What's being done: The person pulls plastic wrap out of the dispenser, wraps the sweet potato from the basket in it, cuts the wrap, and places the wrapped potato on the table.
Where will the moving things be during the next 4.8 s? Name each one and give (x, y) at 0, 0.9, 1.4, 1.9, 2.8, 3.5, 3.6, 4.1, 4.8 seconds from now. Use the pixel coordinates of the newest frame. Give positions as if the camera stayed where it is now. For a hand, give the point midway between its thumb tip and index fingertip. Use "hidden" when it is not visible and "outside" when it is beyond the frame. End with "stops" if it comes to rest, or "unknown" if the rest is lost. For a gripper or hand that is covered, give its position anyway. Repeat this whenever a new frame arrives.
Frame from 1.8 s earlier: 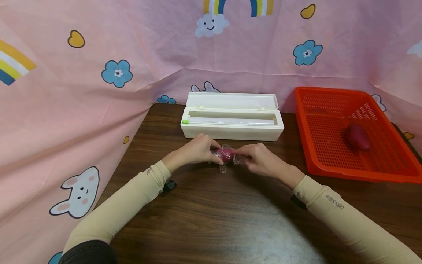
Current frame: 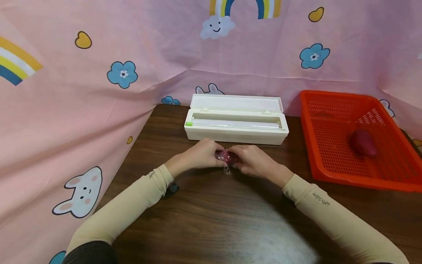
plastic-wrapped sweet potato: (228, 157) (278, 184) (354, 214) (347, 210) (343, 212) (345, 219) stops
left hand: (219, 161) (219, 164) (222, 167) (225, 169) (225, 170) (221, 160) (221, 155) (209, 128) (203, 118)
right hand: (225, 157) (276, 186) (349, 218) (346, 215) (339, 214) (307, 193) (294, 184) (257, 140) (249, 124)

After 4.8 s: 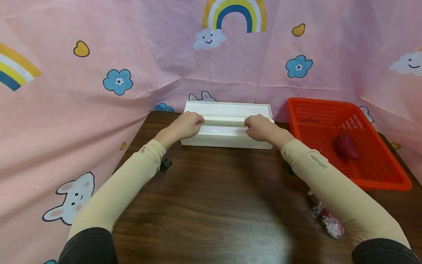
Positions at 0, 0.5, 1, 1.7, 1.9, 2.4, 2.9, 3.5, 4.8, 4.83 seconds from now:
left hand: (196, 123) (197, 125) (196, 130) (192, 123) (189, 124) (187, 122) (188, 119) (188, 116) (185, 111) (185, 111)
right hand: (240, 129) (239, 128) (243, 126) (248, 128) (251, 128) (257, 124) (261, 123) (262, 121) (268, 119) (268, 119)

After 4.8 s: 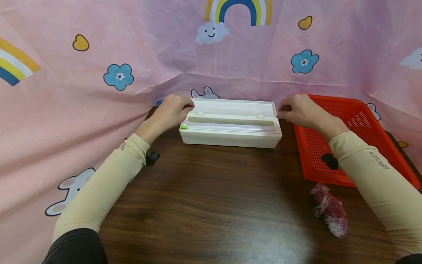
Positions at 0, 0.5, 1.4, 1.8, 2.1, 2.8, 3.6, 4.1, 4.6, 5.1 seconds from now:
clear plastic wrap sheet: (234, 117) (235, 115) (235, 113) (234, 112) (235, 110) (235, 108) (235, 105) (235, 104) stops
left hand: (186, 108) (186, 104) (184, 98) (183, 96) (183, 94) (182, 90) (179, 84) (177, 80) (177, 76) (176, 74)
right hand: (271, 116) (271, 113) (277, 106) (277, 104) (277, 102) (280, 97) (283, 91) (285, 89) (288, 86) (291, 83)

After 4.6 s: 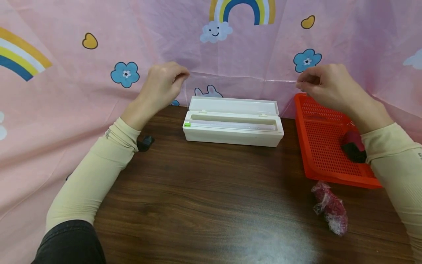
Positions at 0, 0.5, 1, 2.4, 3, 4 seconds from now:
clear plastic wrap sheet: (238, 100) (238, 100) (238, 100) (240, 152) (235, 163) (232, 165)
left hand: (181, 74) (180, 72) (180, 73) (196, 178) (183, 183) (180, 185)
right hand: (290, 84) (293, 82) (296, 84) (285, 172) (276, 192) (269, 198)

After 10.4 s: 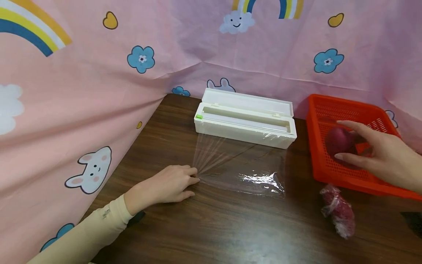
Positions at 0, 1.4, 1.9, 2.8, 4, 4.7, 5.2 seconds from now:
bare purple sweet potato: (342, 146) (244, 175) (240, 176) (248, 171) stops
left hand: (189, 188) (190, 188) (190, 189) (191, 187) (192, 181) (192, 178) (191, 174)
right hand: (328, 140) (232, 173) (229, 174) (250, 175) (266, 191) stops

